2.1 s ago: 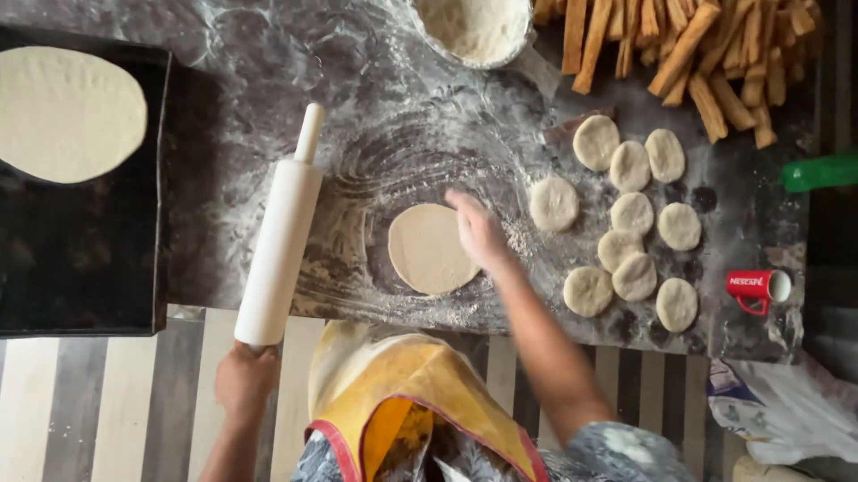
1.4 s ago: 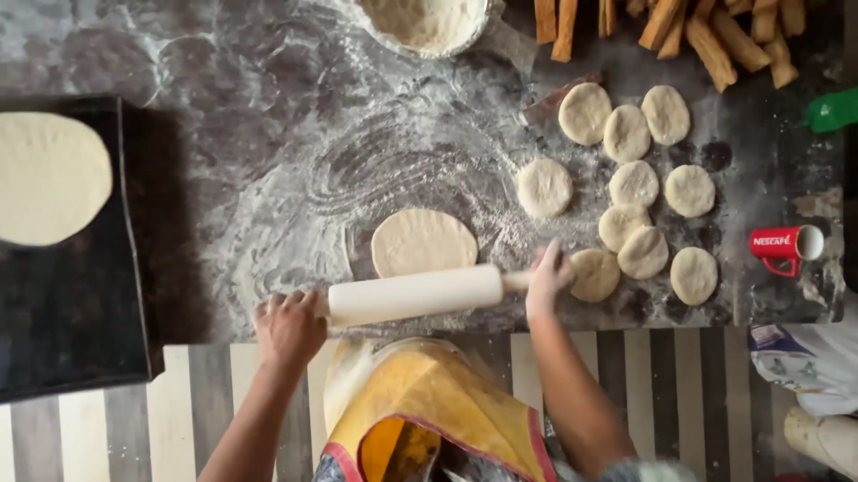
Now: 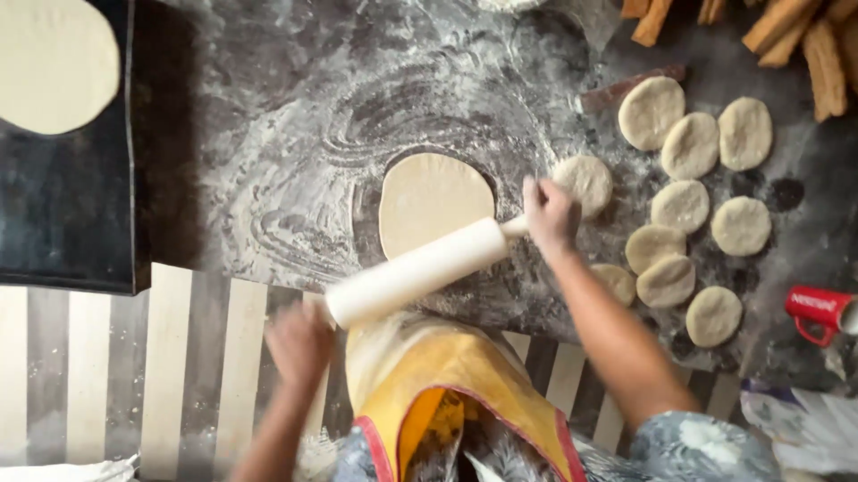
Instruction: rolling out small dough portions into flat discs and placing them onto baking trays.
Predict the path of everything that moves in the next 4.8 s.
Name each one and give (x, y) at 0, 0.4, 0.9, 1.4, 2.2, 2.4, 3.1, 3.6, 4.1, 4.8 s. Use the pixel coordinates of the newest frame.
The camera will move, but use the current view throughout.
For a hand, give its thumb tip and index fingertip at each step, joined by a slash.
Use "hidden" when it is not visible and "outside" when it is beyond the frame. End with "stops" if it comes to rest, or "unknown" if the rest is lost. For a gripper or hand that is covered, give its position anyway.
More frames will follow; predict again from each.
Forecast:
white rolling pin: (417, 273) (422, 266) (440, 283) (306, 276) (300, 242) (301, 228) (297, 230) (434, 293) (375, 223) (372, 229)
flat round dough disc: (436, 208) (436, 208) (436, 208) (424, 221) (469, 205) (453, 221) (441, 239) (399, 273) stops
left hand: (322, 319)/(319, 310) (357, 349)/(353, 351) (369, 358)/(366, 348) (317, 364)/(305, 367) (308, 341)/(296, 336) (295, 326)/(280, 323) (290, 328)/(273, 327) (356, 360)/(354, 354) (296, 287)/(294, 280) (254, 174)/(261, 171)
right hand: (528, 184)/(534, 202) (485, 134)/(497, 150) (512, 161)/(524, 176) (434, 182)/(437, 145) (495, 223)/(493, 223) (502, 266)/(495, 265) (427, 262)/(437, 222) (553, 158)/(555, 148) (475, 108)/(482, 113) (511, 242)/(508, 253)

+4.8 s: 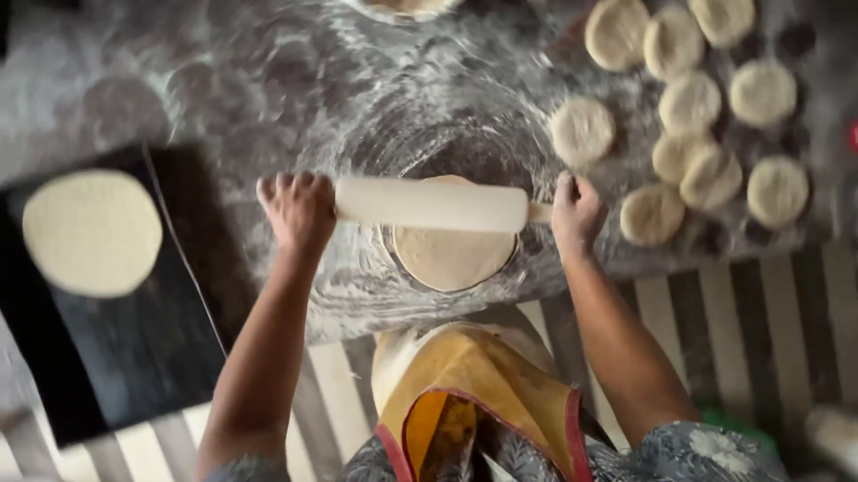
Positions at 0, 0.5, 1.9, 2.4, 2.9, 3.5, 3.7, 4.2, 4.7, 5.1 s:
white rolling pin: (430, 205) (406, 248) (375, 294) (367, 226) (418, 298) (390, 244) (416, 271) (411, 249) (420, 277) (399, 222)
left hand: (320, 191)/(325, 187) (314, 207)/(315, 194) (268, 300)/(271, 289) (260, 237)/(264, 224) (322, 326)/(323, 316) (335, 321)/(335, 322) (360, 348)/(354, 349) (331, 297)/(326, 292) (323, 302)/(325, 290) (303, 251)/(300, 236)
right hand: (563, 172)/(565, 185) (525, 247)/(525, 260) (494, 246)/(495, 253) (487, 192)/(490, 203) (524, 242)/(535, 252) (445, 143)/(461, 154) (472, 173)/(481, 179) (496, 178)/(510, 187) (522, 224)/(529, 239) (511, 174)/(512, 180)

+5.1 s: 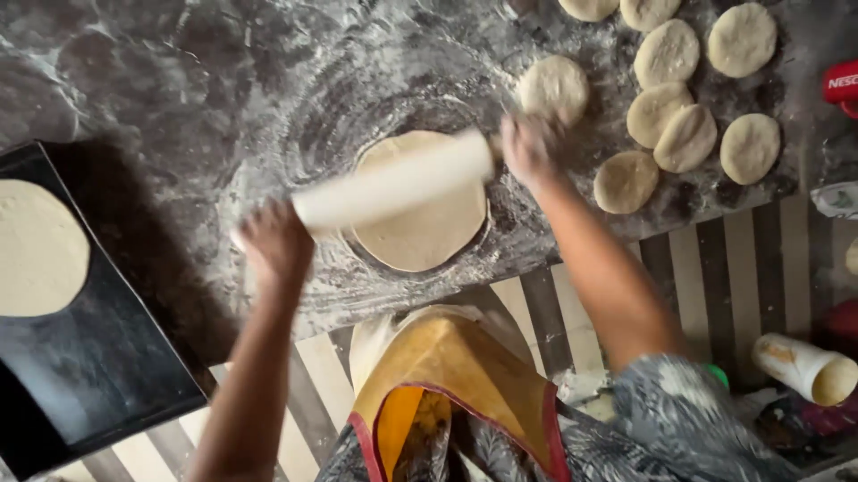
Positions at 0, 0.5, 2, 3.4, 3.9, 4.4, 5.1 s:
white rolling pin: (393, 182) (356, 192) (393, 247) (392, 278) (275, 203) (267, 211) (272, 210)
left hand: (292, 225)/(286, 210) (264, 252)/(262, 252) (349, 331)/(334, 323) (280, 286)/(281, 278) (258, 320)/(242, 320) (252, 316)/(235, 314) (250, 313)/(237, 312)
right hand: (510, 117)/(510, 124) (465, 104)/(477, 121) (447, 130)/(460, 141) (511, 234)/(514, 238) (465, 224)/(486, 200) (472, 205)/(471, 205) (363, 275)/(366, 223)

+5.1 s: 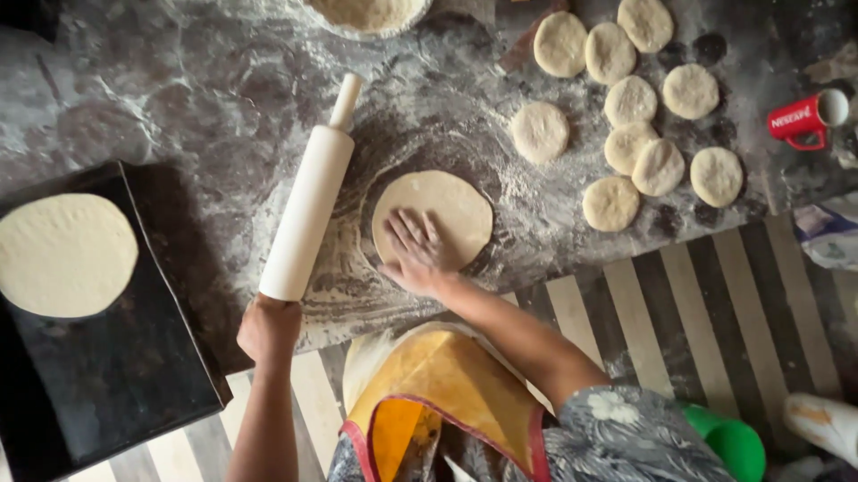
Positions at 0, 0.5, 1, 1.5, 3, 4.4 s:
white rolling pin: (307, 213) (304, 217) (313, 223) (437, 286) (438, 235) (405, 220)
flat round dough disc: (433, 224) (427, 226) (429, 231) (457, 219) stops
left hand: (287, 301)/(276, 303) (286, 303)/(272, 304) (297, 311)/(285, 310) (354, 328)/(353, 315) (393, 317)/(388, 317) (367, 297)/(359, 298)
right hand: (384, 266)/(385, 219) (507, 198)/(501, 176) (426, 240)/(435, 195) (568, 195)/(554, 200) (469, 122)/(482, 131) (437, 115)/(453, 116)

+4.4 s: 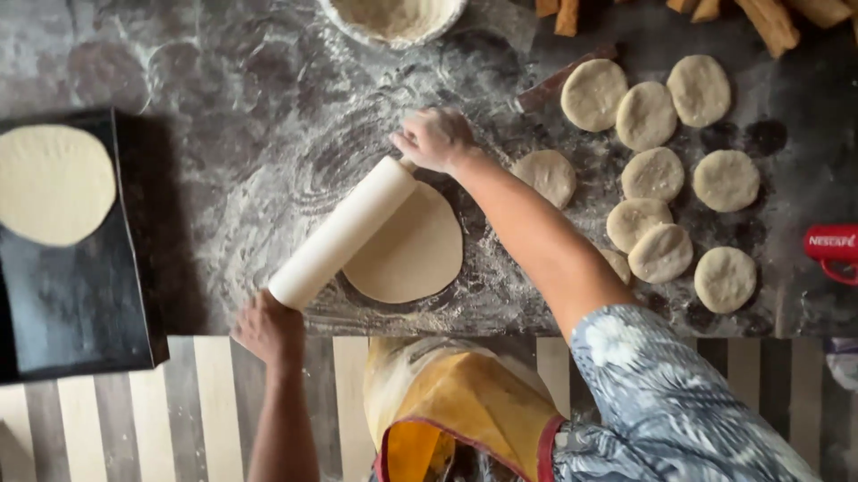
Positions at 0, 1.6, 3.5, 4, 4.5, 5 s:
white rolling pin: (342, 233) (274, 144) (204, 130) stops
flat round dough disc: (401, 242) (410, 177) (315, 226) (179, 330) (102, 311) (82, 247)
left hand: (284, 300)/(276, 298) (266, 234)/(255, 219) (252, 259)/(255, 226) (83, 389)/(82, 350) outside outside
right hand: (395, 135)/(415, 139) (449, 171)/(479, 145) (240, 362)/(222, 382) (65, 417)/(70, 391) (73, 281)/(35, 288) (110, 210)/(81, 208)

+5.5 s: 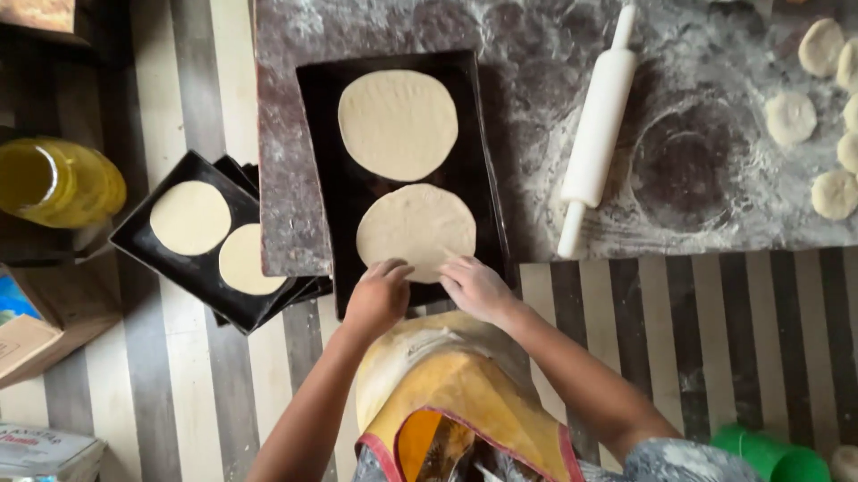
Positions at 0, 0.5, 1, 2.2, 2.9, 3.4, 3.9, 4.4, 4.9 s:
left hand: (398, 284)/(404, 268) (377, 281)/(381, 259) (329, 262)/(333, 246) (305, 211)/(292, 197) (305, 213)/(291, 198) (305, 214)/(291, 200) (305, 216)/(290, 201) (309, 210)/(295, 196) (309, 209)/(296, 194)
right hand: (447, 276)/(443, 268) (467, 263)/(463, 255) (456, 247)/(450, 242) (452, 260)/(445, 231) (440, 288)/(408, 277) (443, 300)/(412, 295) (400, 282)/(384, 241) (413, 240)/(425, 196) (438, 268)/(443, 234)

